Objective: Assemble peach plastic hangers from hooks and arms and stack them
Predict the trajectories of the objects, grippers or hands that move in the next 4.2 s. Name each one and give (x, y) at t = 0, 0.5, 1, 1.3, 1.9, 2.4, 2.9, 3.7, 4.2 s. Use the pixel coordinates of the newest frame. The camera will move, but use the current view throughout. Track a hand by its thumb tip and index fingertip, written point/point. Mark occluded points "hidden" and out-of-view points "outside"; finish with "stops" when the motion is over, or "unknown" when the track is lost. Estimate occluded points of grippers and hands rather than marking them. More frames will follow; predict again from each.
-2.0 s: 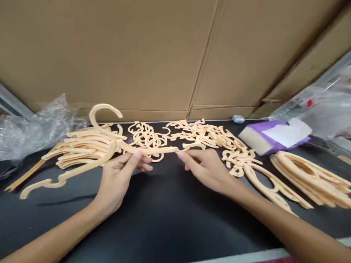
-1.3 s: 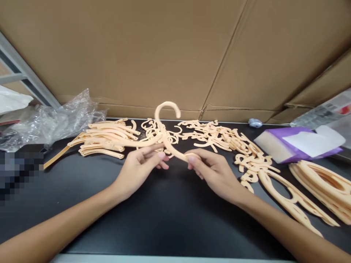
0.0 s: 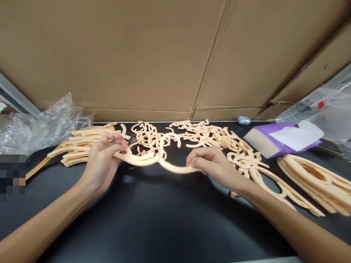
peach folding hanger: (161, 158) (163, 221) (164, 216) (164, 197) (168, 191) (167, 197) (166, 192) (165, 183) (161, 184)
left hand: (129, 144)/(121, 137) (159, 179)/(161, 175) (157, 177)/(158, 179) (163, 186)/(165, 177) (161, 181)/(166, 178) (163, 182)/(161, 177) (155, 177)/(163, 175) (167, 197)/(168, 178) (165, 193)/(168, 185)
right hand: (191, 163)/(189, 171) (182, 197)/(171, 198) (183, 209)/(175, 197) (183, 197)/(177, 186) (181, 207)/(176, 202) (185, 220)/(181, 210) (185, 212)/(177, 205) (172, 205)/(173, 177) (172, 202)/(169, 178)

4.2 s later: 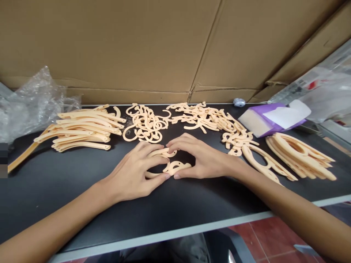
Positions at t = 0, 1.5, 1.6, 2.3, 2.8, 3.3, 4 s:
peach folding hanger: (163, 163) (268, 163) (270, 164) (271, 158) (265, 162) stops
small peach hanger end piece: hidden (231, 164) (231, 164) (231, 164) (214, 155) (191, 147) (188, 148)
left hand: (167, 172)/(169, 164) (161, 164)/(165, 162) (160, 164)/(166, 160) (159, 168)/(171, 161) (162, 170)/(171, 164) (168, 176)/(171, 165) (163, 168)/(169, 164)
right hand: (173, 179)/(169, 159) (261, 172)/(275, 168) (266, 173)/(281, 170) (267, 166)/(272, 158) (210, 168)/(206, 157) (182, 149)/(180, 142) (188, 148)/(182, 148)

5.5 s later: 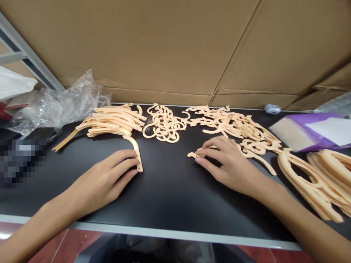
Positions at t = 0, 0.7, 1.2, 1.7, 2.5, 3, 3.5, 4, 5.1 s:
peach hanger arm: (137, 150) (150, 154) (155, 157) (163, 164) (155, 155) (155, 151) (149, 149) (148, 147) (149, 150)
peach hanger hook: hidden hidden hidden (175, 123) (195, 122) (185, 141) (187, 141) (184, 141) (177, 143)
small peach hanger end piece: (197, 155) (207, 145) (212, 138) hidden hidden hidden hidden hidden hidden
left hand: (133, 173)/(140, 168) (148, 177)/(150, 175) (138, 171)/(146, 172) (170, 167)/(171, 169) (164, 161)/(172, 163) (160, 158)/(172, 159) (160, 158)/(170, 160) stops
right hand: (198, 158)/(195, 157) (205, 146)/(206, 143) (212, 140)/(213, 138) (176, 126)/(174, 126) (193, 122)/(197, 116) (181, 149)/(183, 146) (178, 154)/(186, 146) (175, 159)/(182, 147) (176, 156)/(180, 153)

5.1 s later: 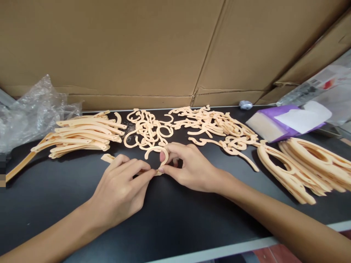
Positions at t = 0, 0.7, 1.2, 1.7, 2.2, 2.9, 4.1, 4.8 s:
peach hanger arm: (131, 168) (123, 172) (123, 173) (120, 168) (129, 183) (119, 173) (122, 170) (131, 165)
peach hanger hook: (162, 153) (169, 152) (167, 155) (161, 149) (178, 174) (160, 150) (162, 152) (161, 182)
peach hanger arm: hidden hidden hidden hidden (105, 136) (161, 136) (173, 143) (194, 152)
left hand: (149, 173)/(157, 175) (151, 170)/(156, 165) (151, 171)/(154, 169) (144, 163)/(148, 162) (150, 187)/(159, 186) (144, 168)/(149, 166) (146, 165)/(152, 163) (147, 170)/(155, 166)
right hand: (164, 168)/(167, 165) (182, 144)/(181, 139) (181, 142)/(180, 142) (172, 149)/(166, 149) (116, 141)/(120, 139) (179, 135)/(180, 141) (187, 127)/(190, 144) (174, 158)/(174, 158)

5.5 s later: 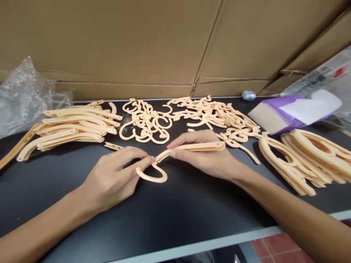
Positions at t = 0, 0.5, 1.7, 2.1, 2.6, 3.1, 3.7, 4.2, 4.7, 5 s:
peach hanger arm: (129, 153) (125, 155) (117, 162) (111, 150) (113, 154) (117, 159) (125, 161) (124, 163) (128, 163) (128, 163)
peach hanger hook: (157, 175) (156, 167) (139, 154) (140, 126) (139, 122) (142, 110) (145, 123) stops
peach hanger arm: (191, 148) (189, 150) (186, 150) (176, 140) (171, 150) (173, 146) (175, 156) stops
small peach hanger end piece: hidden hidden hidden hidden hidden hidden hidden (199, 134) (195, 133) (192, 129)
left hand: (142, 164)/(155, 163) (141, 164)/(152, 162) (143, 160)/(150, 158) (135, 149)/(139, 147) (137, 149)/(140, 147) (132, 147)/(134, 150) (139, 156)/(136, 160) (155, 183)/(136, 194) (150, 175)/(131, 195) (142, 165)/(117, 187)
right hand: (171, 152)/(166, 153) (170, 154)/(166, 155) (167, 156)/(168, 162) (186, 125)/(187, 122) (167, 154)/(162, 154) (171, 147)/(167, 151) (173, 155)/(171, 159) (207, 131)/(202, 133) (195, 134)/(193, 136) (192, 130)/(190, 137)

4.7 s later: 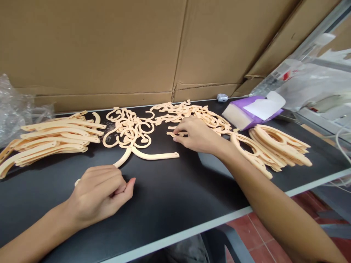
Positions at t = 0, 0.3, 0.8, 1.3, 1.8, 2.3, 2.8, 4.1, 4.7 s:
peach hanger arm: (110, 169) (110, 169) (110, 169) (107, 171) (91, 174) (76, 173) (77, 173) (74, 182) (73, 178)
peach hanger hook: (130, 131) (130, 131) (130, 131) (128, 131) (113, 140) (93, 157) (81, 163) (84, 162) (83, 187)
peach hanger arm: (155, 156) (155, 156) (155, 156) (158, 154) (149, 159) (138, 165) (136, 165) stops
small peach hanger end piece: (175, 135) (172, 132) (178, 126) (181, 122) (175, 118) (169, 147) (169, 158) (164, 161) (160, 160)
left hand: (132, 178)/(113, 198) (123, 169)/(100, 191) (172, 167)/(145, 176) (181, 155)/(166, 158) (166, 159)/(165, 158) (154, 163)/(156, 166) (152, 163)/(156, 167) (153, 161)/(155, 165) (150, 160)/(155, 161)
right hand: (175, 136)/(174, 139) (172, 133)/(171, 139) (176, 119)/(174, 128) (181, 113)/(176, 119) (176, 117)/(169, 117) (163, 152)/(164, 154) (168, 158)/(165, 166) (173, 158)/(173, 165) (168, 162)/(166, 168)

